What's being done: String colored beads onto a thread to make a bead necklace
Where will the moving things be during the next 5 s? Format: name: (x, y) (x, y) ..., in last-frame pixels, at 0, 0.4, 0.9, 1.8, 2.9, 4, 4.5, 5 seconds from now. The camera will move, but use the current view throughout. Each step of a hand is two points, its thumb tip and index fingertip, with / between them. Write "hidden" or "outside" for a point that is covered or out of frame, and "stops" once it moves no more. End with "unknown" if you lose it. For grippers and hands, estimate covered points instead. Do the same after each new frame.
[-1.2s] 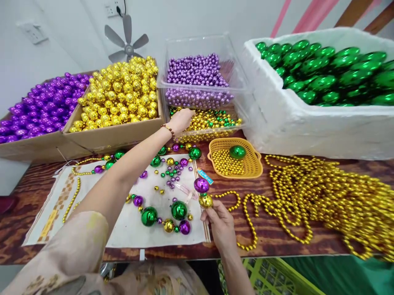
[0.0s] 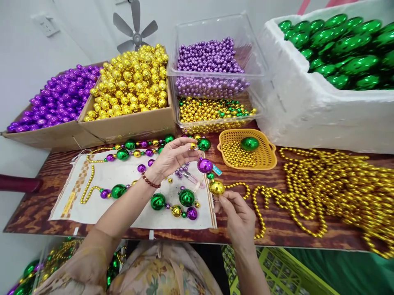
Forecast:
long beading needle: (211, 176) (210, 177) (202, 174) (257, 171) (255, 176) hidden (249, 111) (218, 113)
large gold bead: (217, 188) (216, 189) (203, 184) hidden hidden hidden (150, 199) (150, 199)
large purple bead: (205, 166) (204, 167) (201, 163) (217, 180) (207, 179) hidden (150, 183) (160, 190)
small green bead: (211, 176) (210, 177) (202, 173) hidden hidden hidden hidden hidden
small gold bead: (193, 146) (194, 147) (200, 152) hidden hidden hidden hidden hidden
left hand: (192, 145)/(194, 142) (194, 146)/(196, 142) (200, 150)/(206, 149) (236, 177)/(235, 183) (225, 178)/(223, 183) (194, 181)/(197, 180) (155, 181)/(157, 181) (157, 187)/(158, 188)
right hand: (220, 196)/(219, 200) (220, 197)/(219, 201) (202, 191)/(202, 195) (279, 164)/(278, 168) (256, 171)/(255, 172) unknown

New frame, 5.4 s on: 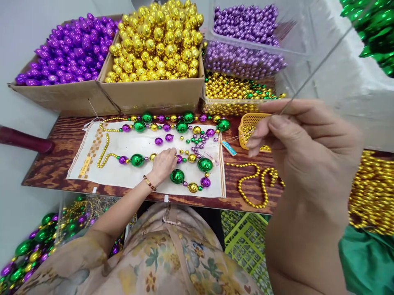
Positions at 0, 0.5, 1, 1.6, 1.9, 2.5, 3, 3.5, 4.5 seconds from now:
long beading needle: (320, 66) (366, 82) outside (266, 166) (242, 174) (215, 161) (196, 161) (195, 161) (200, 155)
large purple bead: (179, 160) (189, 162) stops
large green bead: (269, 129) (269, 129) (269, 129) (269, 129) (275, 128) (205, 135) (182, 129) (182, 128) (199, 147)
left hand: (177, 157)/(176, 157) (182, 162)/(179, 162) (187, 162)/(185, 160) (285, 133)/(278, 127) (283, 133)/(283, 121) (213, 136)/(210, 123) (176, 115)/(185, 121) (176, 117)/(184, 123) (195, 139)/(200, 133)
right hand: (264, 119)/(262, 106) (324, 107)/(312, 121) (383, 133)/(360, 144) (255, 183)/(243, 182) (249, 185)/(240, 184) (226, 172)/(221, 168) (205, 175)/(199, 173) (202, 176)/(197, 173) (200, 166)/(196, 161)

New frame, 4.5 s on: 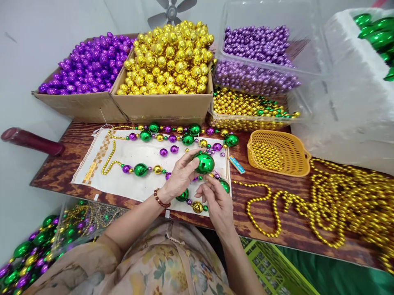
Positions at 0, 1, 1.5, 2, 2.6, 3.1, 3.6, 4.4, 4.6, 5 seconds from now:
long beading needle: (205, 172) (232, 181) (211, 177) (200, 173) (199, 172) (199, 172) (202, 164) (263, 136) (259, 138) (314, 115)
large green bead: (204, 163) (230, 183) (212, 182) (206, 184) (205, 184) (205, 183) (204, 176) (202, 166) (197, 164) (188, 170)
small lilac bead: hidden hidden (192, 148) (187, 148) (188, 148) (190, 151) (203, 161) hidden hidden hidden
left hand: (200, 157)/(205, 150) (198, 163)/(200, 163) (192, 147)/(195, 145) (185, 144)/(189, 145) (187, 145)/(187, 147) (191, 150)/(191, 148) (204, 156)/(207, 158) (220, 156)/(219, 163) (217, 155)/(212, 162) (192, 157)/(193, 158)
right hand: (204, 185)/(200, 178) (226, 192)/(223, 196) (214, 194)/(213, 201) (211, 196)/(210, 205) (211, 196)/(209, 204) (210, 195)/(208, 201) (204, 187)/(204, 192) (260, 134)/(251, 140) (228, 144)/(225, 148) (286, 131)/(276, 140)

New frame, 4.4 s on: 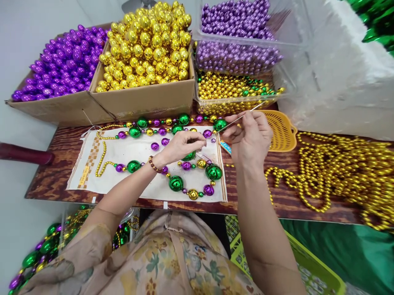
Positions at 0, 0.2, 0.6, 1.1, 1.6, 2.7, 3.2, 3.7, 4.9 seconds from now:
long beading needle: (243, 116) (239, 118) (282, 85) (236, 86) (234, 113) (191, 140) (180, 140) (181, 142) (211, 154)
large green bead: (189, 154) (184, 152) (178, 160) (172, 165) stops
large gold bead: hidden hidden hidden hidden hidden (172, 95) (166, 114) (168, 119) (209, 162)
left hand: (206, 142)/(206, 149) (203, 141)/(199, 149) (181, 147)/(182, 148) (166, 154)/(168, 157) (165, 155)/(166, 158) (166, 90)/(171, 94) (159, 112)/(164, 112) (164, 116)/(168, 111) (194, 155)/(197, 156)
right hand: (241, 114)/(233, 121) (210, 128)/(209, 133) (258, 106)/(252, 116) (217, 122)/(212, 125) (221, 137)/(217, 133) (197, 159)/(194, 158) (190, 162)/(185, 162) (190, 161)/(185, 162) (206, 172)/(205, 173)

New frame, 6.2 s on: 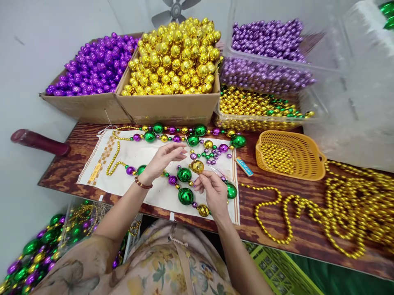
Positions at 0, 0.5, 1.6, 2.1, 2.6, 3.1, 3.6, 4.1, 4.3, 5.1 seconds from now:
long beading needle: (193, 157) (204, 156) (219, 168) (222, 167) (196, 163) (194, 162) (196, 154) (198, 158) (196, 158) (187, 161)
large gold bead: (197, 167) (205, 166) (220, 178) (221, 177) (204, 176) (202, 176) (201, 167) (201, 170) (199, 170) (193, 174)
small green bead: hidden hidden hidden hidden (184, 141) (183, 140) (197, 157) (198, 160) (197, 159) (189, 164)
large purple bead: (179, 150) (179, 150) (179, 150) (179, 150) (179, 150) (179, 150) (179, 150) (181, 146) (182, 144) (177, 137)
left hand: (183, 148)/(187, 147) (168, 148)/(170, 146) (198, 157)/(198, 157) (201, 156)/(202, 155) (184, 139)/(188, 137) (182, 140)/(185, 138) (171, 140)/(172, 138) (183, 153)/(185, 151) (182, 142)/(183, 139) (174, 132)/(174, 132)
right hand: (201, 175)/(199, 176) (204, 176)/(204, 177) (220, 186)/(219, 187) (222, 185)/(220, 187) (208, 186)/(206, 187) (207, 186)/(205, 186) (203, 175)/(203, 176) (202, 178)/(201, 180) (201, 179)/(199, 180) (197, 184)/(194, 186)

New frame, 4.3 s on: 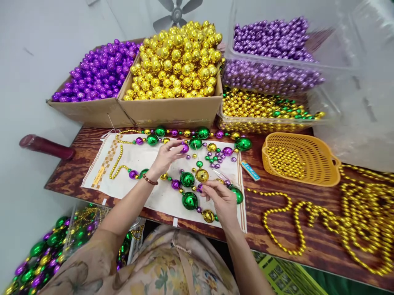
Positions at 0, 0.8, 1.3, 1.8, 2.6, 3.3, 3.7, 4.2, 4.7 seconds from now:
long beading needle: (199, 162) (190, 166) (192, 163) (201, 173) (201, 166) (196, 167) (193, 162) (216, 142) (217, 138)
large gold bead: (202, 175) (196, 179) (194, 172) (205, 182) (207, 179) (204, 180) (198, 172) (212, 148) (215, 147)
small green bead: (199, 164) (191, 168) (191, 161) (201, 174) (202, 168) (197, 169) (193, 162) hidden hidden
large purple bead: (184, 148) (179, 141) (188, 152) (196, 165) (197, 159) (192, 160) (188, 154) (202, 150) (201, 154)
left hand: (184, 146)/(185, 143) (175, 137)/(175, 137) (185, 151)/(185, 146) (197, 152)/(200, 152) (184, 141)/(188, 138) (178, 137)/(183, 139) (182, 140)/(187, 140) (211, 135)/(213, 141) (215, 144)/(213, 152)
right hand: (204, 185)/(202, 186) (200, 190)/(197, 192) (197, 184)/(195, 182) (208, 186)/(206, 190) (211, 187)/(209, 189) (208, 187)/(207, 189) (202, 179)/(201, 181) (218, 149)/(216, 147) (217, 134)/(217, 139)

